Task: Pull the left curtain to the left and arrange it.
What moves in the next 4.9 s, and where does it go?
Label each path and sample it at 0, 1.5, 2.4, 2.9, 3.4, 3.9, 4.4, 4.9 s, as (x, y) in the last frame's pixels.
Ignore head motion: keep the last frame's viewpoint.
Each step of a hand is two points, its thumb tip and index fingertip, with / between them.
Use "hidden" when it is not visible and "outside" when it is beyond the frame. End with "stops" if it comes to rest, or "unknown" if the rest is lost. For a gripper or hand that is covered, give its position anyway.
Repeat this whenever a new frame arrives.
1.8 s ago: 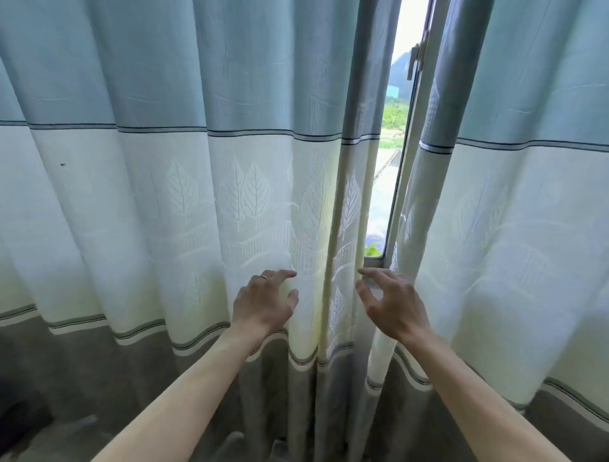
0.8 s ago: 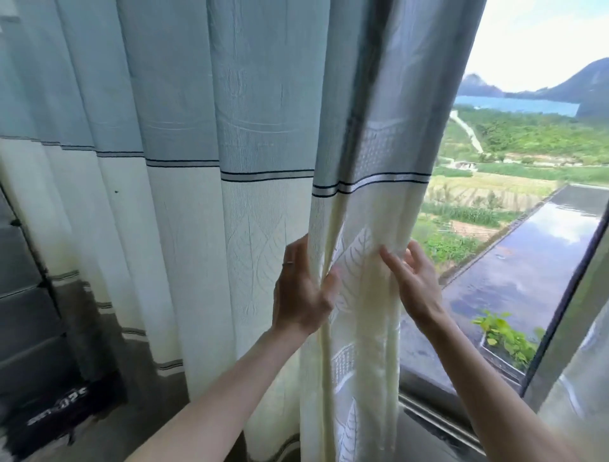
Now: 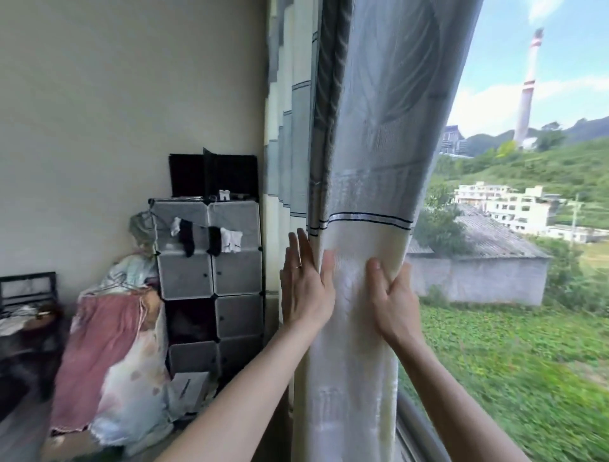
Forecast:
blue, cream and grey leaf-pattern curtain: (352, 219) (295, 196) (290, 193) (288, 191) (283, 189) (285, 193) (284, 192) (286, 197)
left hand: (329, 250)/(301, 227) (276, 201)/(270, 197) (272, 194)/(267, 192) (271, 191)/(266, 188) (268, 190)/(263, 187) (271, 190)/(268, 190) (273, 196)/(269, 196) (271, 200)/(266, 199)
right hand: (375, 262)/(383, 263) (292, 204)/(297, 204) (283, 197)/(286, 198) (281, 193)/(283, 193) (277, 191)/(280, 190) (280, 190)/(284, 189) (279, 191)/(282, 190) (278, 196)/(281, 197)

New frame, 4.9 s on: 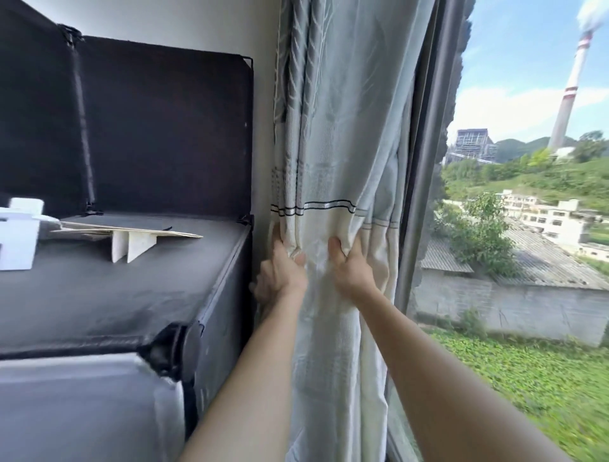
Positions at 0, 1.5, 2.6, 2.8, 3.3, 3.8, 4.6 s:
blue, cream and grey leaf-pattern curtain: (333, 214) (428, 14) (327, 135) (321, 144) (320, 145) (320, 140) (327, 171)
left hand: (301, 253)/(281, 244) (364, 88)/outside (321, 129)/(306, 87) (314, 135)/(302, 93) (315, 134)/(302, 97) (298, 181)/(294, 135) (307, 221)/(311, 183)
right hand: (333, 238)/(343, 238) (462, 70)/outside (336, 121)/(355, 93) (328, 125)/(347, 99) (326, 126)/(343, 103) (314, 165)/(341, 127) (355, 271)/(367, 219)

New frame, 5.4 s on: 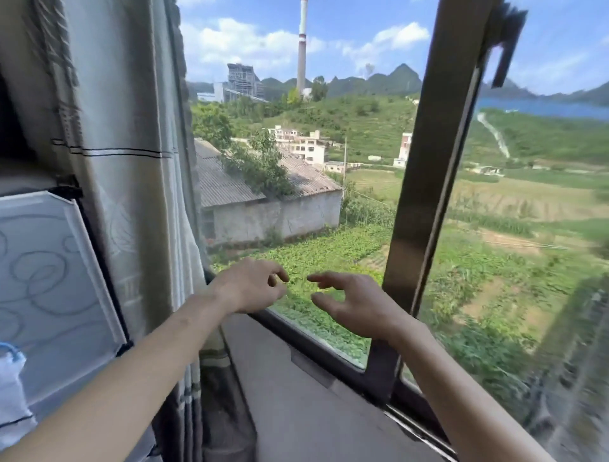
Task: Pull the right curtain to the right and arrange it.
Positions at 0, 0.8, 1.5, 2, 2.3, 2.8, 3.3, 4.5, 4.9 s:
left hand: (287, 284)/(289, 282) outside unknown

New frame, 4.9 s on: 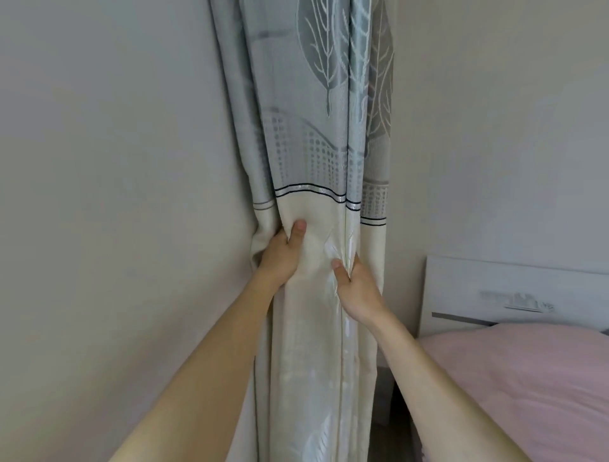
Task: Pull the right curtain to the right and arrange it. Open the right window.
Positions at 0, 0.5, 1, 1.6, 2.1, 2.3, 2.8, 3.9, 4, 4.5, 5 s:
blue, cream and grey leaf-pattern curtain: (319, 219) (354, 207) (362, 222) (337, 299) hidden hidden hidden hidden hidden hidden hidden
left hand: (302, 220)/(299, 220) (338, 212)/(336, 220) (328, 253)/(312, 254) outside unknown
right hand: (336, 257)/(339, 245) (363, 236)/(364, 231) (354, 271)/(370, 285) outside unknown

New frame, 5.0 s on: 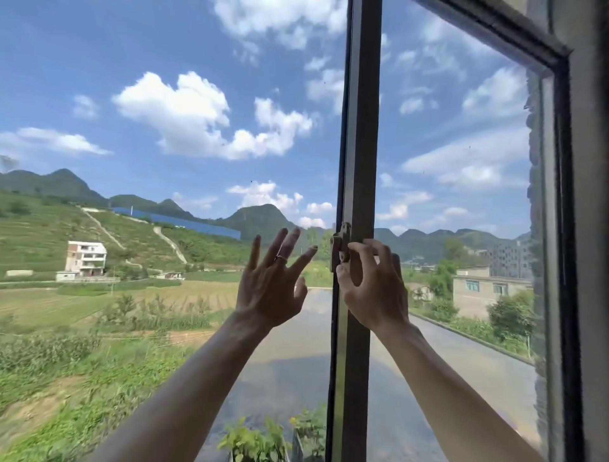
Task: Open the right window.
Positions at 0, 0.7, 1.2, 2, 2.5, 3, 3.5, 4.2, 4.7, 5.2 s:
dark-framed sliding window pane with latch: (181, 229) (181, 229) (181, 229) (181, 229) (181, 229) (181, 229) (181, 229) (32, 354) (119, 344) (20, 369)
left hand: (301, 282)/(311, 248) (303, 278)/(311, 245) (305, 278)/(313, 244) (305, 279)/(314, 247) (181, 355)/(192, 302) outside outside outside outside outside
right hand: (342, 266)/(350, 248) (328, 267)/(342, 239) (346, 246)/(347, 241) (338, 225)/(338, 207) (246, 339)/(254, 296) outside outside outside outside outside

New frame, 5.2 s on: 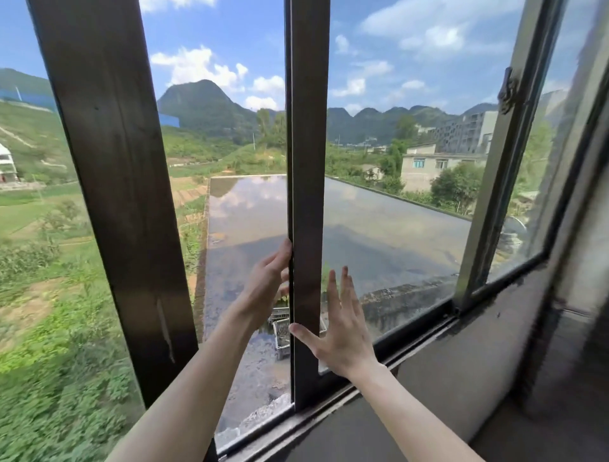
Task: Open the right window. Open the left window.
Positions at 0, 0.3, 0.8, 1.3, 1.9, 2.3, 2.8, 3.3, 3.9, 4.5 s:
dark-framed sliding window pane with latch: (400, 186) (387, 195) (416, 188) (452, 180) (474, 177) (481, 176) (491, 177) (524, 183) (524, 183) hidden
left hand: (293, 240)/(311, 249) (294, 240)/(313, 251) (346, 230)/(359, 237) (403, 219)/(413, 223) (445, 215)/(449, 213) (459, 212)/(463, 210) (467, 211)/(470, 212) (460, 231)/(463, 225) (388, 304)/(375, 295) unknown
right hand: (291, 324)/(335, 269) (289, 322)/(332, 267) (337, 303)/(368, 254) (394, 277)/(414, 248) (436, 257)/(472, 244) (451, 251)/(486, 242) (459, 252)/(485, 243) (463, 256)/(485, 247) (430, 284)/(418, 284) unknown

